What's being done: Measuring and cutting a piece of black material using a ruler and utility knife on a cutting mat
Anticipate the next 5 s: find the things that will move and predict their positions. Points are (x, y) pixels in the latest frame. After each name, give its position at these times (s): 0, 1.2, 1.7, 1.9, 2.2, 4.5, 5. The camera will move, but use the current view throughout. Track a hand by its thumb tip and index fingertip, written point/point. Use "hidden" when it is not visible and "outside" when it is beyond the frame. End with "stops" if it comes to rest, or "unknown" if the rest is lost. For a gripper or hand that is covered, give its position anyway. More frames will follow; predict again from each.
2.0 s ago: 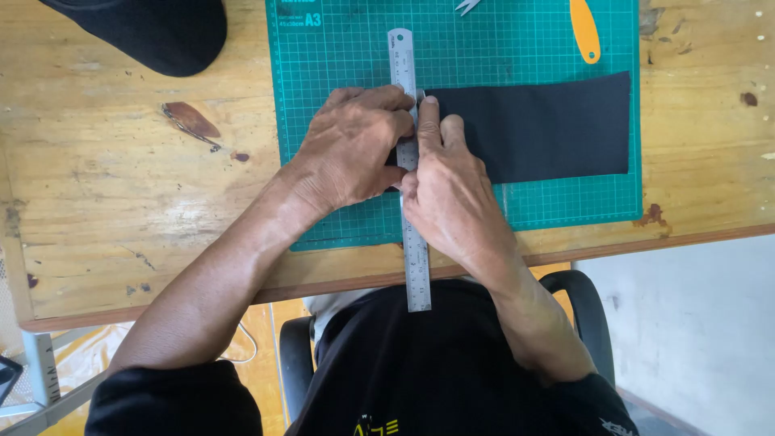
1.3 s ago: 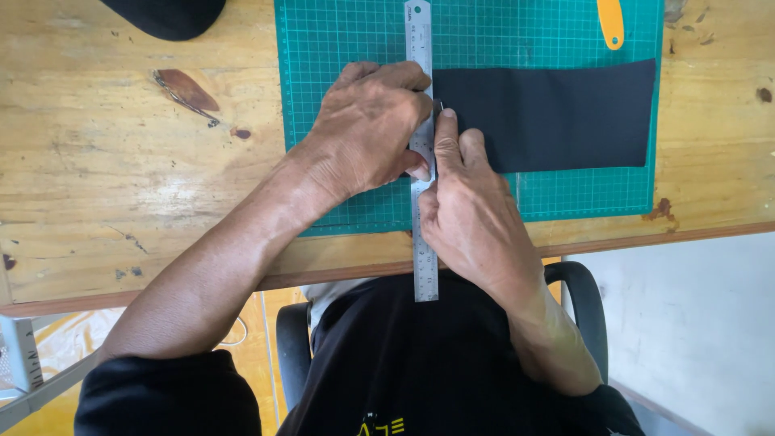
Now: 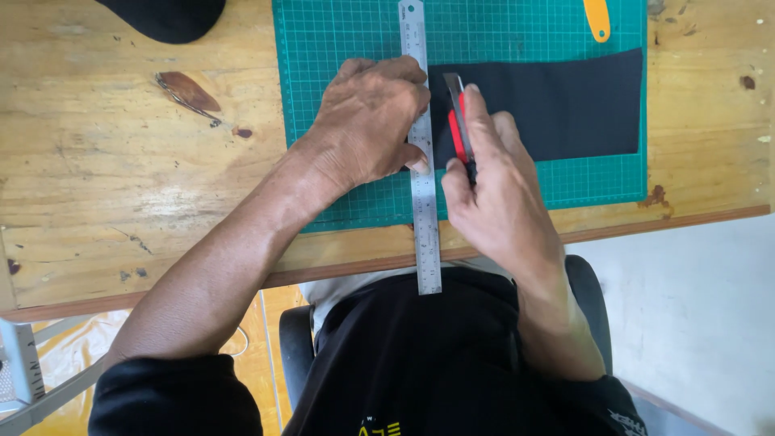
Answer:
steel ruler: (421, 148) (421, 146) (421, 146) (422, 148) (421, 151) (423, 144) (466, 119)
red utility knife: (460, 131) (438, 153) (458, 231) (494, 212) (530, 14) outside outside
small black fabric offcut: hidden hidden hidden hidden (401, 137) (388, 121) (377, 100)
left hand: (421, 173)/(408, 124) (421, 172)/(416, 119) (419, 173)/(409, 124) (421, 175)/(413, 122) (420, 178)/(417, 118) (417, 123)/(383, 35) (369, 74)/(356, 31)
right hand: (455, 161)/(473, 87) (438, 179)/(441, 105) (447, 272)/(451, 192) (488, 246)/(489, 164) (549, 38)/(534, 1) outside (457, 141)/(454, 98)

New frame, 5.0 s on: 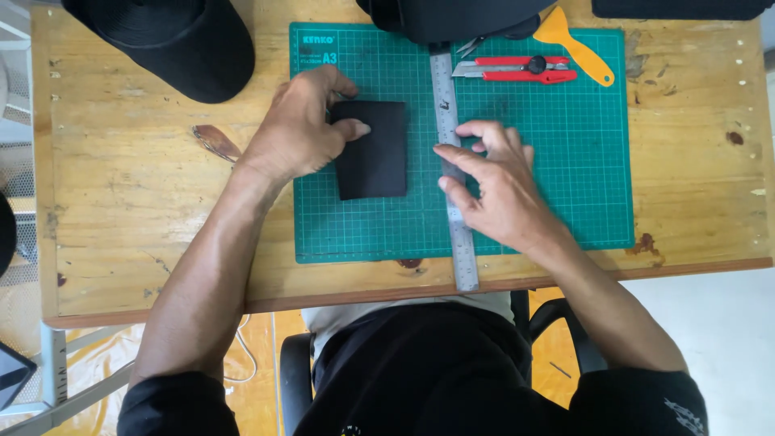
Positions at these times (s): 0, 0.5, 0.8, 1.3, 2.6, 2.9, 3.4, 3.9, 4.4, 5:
steel ruler: (452, 167) (457, 166) (457, 166) (469, 159) (567, 123) stops
long black fabric piece: (466, 17) (466, 17) (466, 17) (480, 6) (415, 158) (422, 151) (425, 131) (425, 111) (415, 97) (408, 78)
small black fabric offcut: (372, 149) (575, 162) (703, 177) stops
left hand: (365, 128)/(355, 93) (415, 150)/(404, 116) (406, 83)/(388, 76) (404, 13)/(394, 29) (353, 64)/(342, 56) (354, 57)/(350, 34) (377, 94)/(361, 74) (355, 100)/(376, 80) (366, 84)/(350, 46) (365, 92)/(348, 27)
right hand: (444, 186)/(441, 148) (594, 157)/(618, 130) (716, 166)/(769, 146) (468, 197)/(460, 168) (436, 162)/(437, 118) (456, 119)/(472, 117) (465, 116)/(475, 99) (478, 111)/(472, 93) (467, 129)/(473, 79) (477, 116)/(473, 84)

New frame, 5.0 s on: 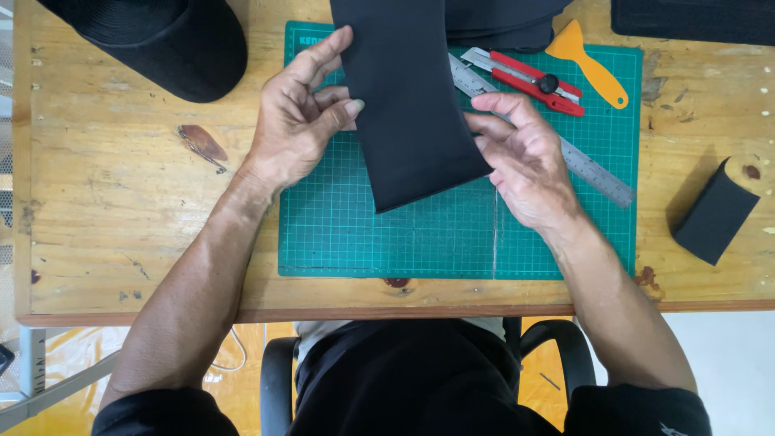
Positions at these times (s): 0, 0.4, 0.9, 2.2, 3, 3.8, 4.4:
steel ruler: (569, 155) (569, 155) (569, 155) (522, 137) (536, 139) (479, 174) (370, 179)
long black fabric piece: (406, 94) (416, 104) (425, 98) (373, 114) (393, 114) (407, 129) (407, 129)
left hand: (360, 105)/(344, 36) (377, 127)/(358, 43) (366, 149)/(376, 56) (352, 148)/(334, 67) (371, 170)/(340, 58) (377, 172)/(391, 168) (398, 184)/(400, 150)
right hand: (477, 140)/(475, 105) (466, 151)/(479, 112) (463, 155)/(472, 100) (528, 156)/(531, 134) (541, 149)/(537, 156) (453, 168)/(445, 152) (448, 163)/(441, 150)

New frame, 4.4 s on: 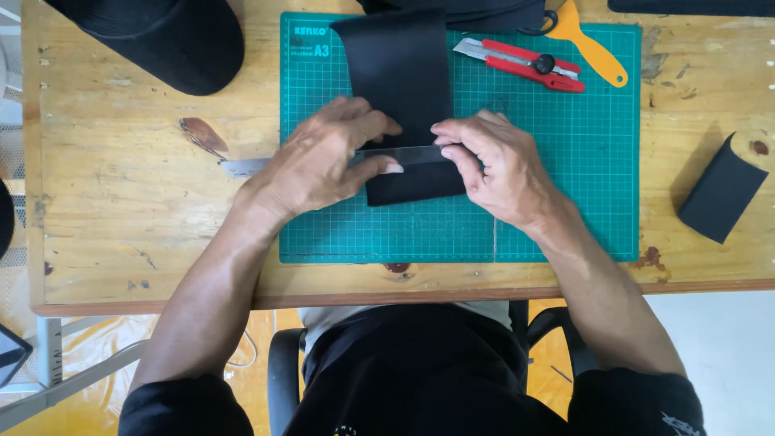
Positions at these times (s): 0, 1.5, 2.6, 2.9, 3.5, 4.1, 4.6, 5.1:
steel ruler: (363, 159) (298, 205) (306, 222) (308, 220) stops
left hand: (394, 167)/(395, 133) (340, 186)/(360, 187) (353, 217)/(377, 199) (354, 217)/(369, 205) (360, 218)/(369, 208) stops
right hand: (443, 145)/(435, 130) (456, 195)/(439, 136) (442, 210)/(434, 168) (444, 209)/(436, 183) (447, 209)/(441, 189) (450, 209)/(443, 190) stops

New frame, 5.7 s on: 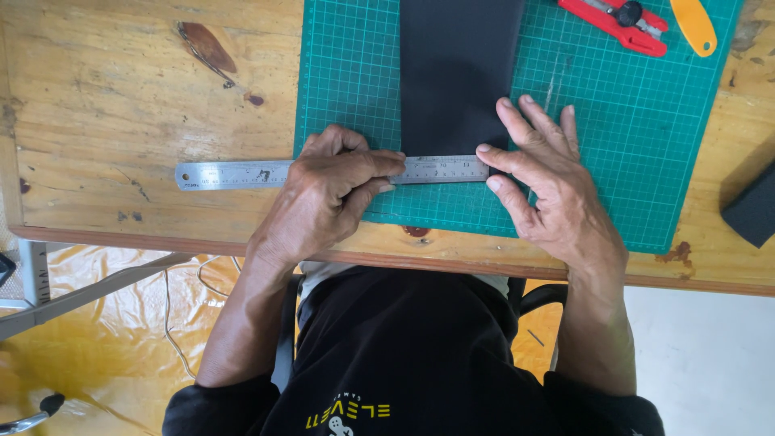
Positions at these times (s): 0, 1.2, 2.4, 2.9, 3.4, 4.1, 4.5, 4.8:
right hand: (488, 178)/(479, 155) (497, 172)/(484, 159) (490, 176)/(482, 158) (491, 177)/(483, 161) (492, 176)/(485, 162) (502, 171)/(484, 158) (501, 169)/(497, 145) (535, 159)/(531, 136)

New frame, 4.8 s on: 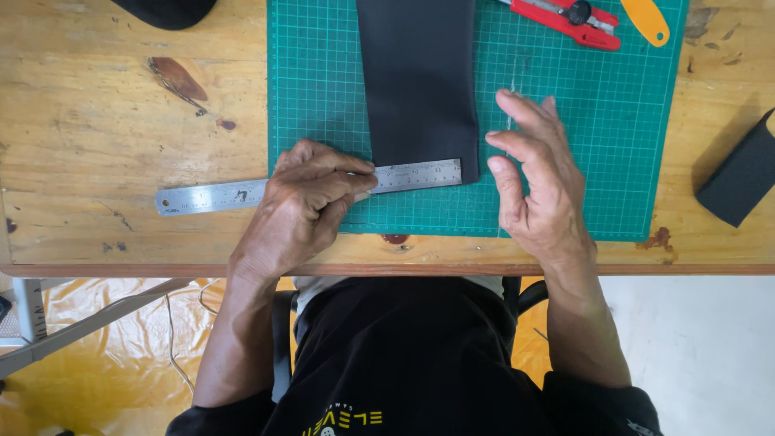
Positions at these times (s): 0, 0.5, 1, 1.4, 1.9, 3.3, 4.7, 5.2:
left hand: (357, 187)/(376, 186) (358, 186)/(375, 187) (357, 189)/(376, 189) (360, 193)/(366, 189) (349, 187)/(368, 187) (351, 196)/(356, 187) stops
right hand: (496, 161)/(491, 139) (451, 185)/(452, 181) (451, 188)/(450, 184) (458, 191)/(448, 182) (451, 189)/(448, 182) (453, 190)/(444, 182) stops

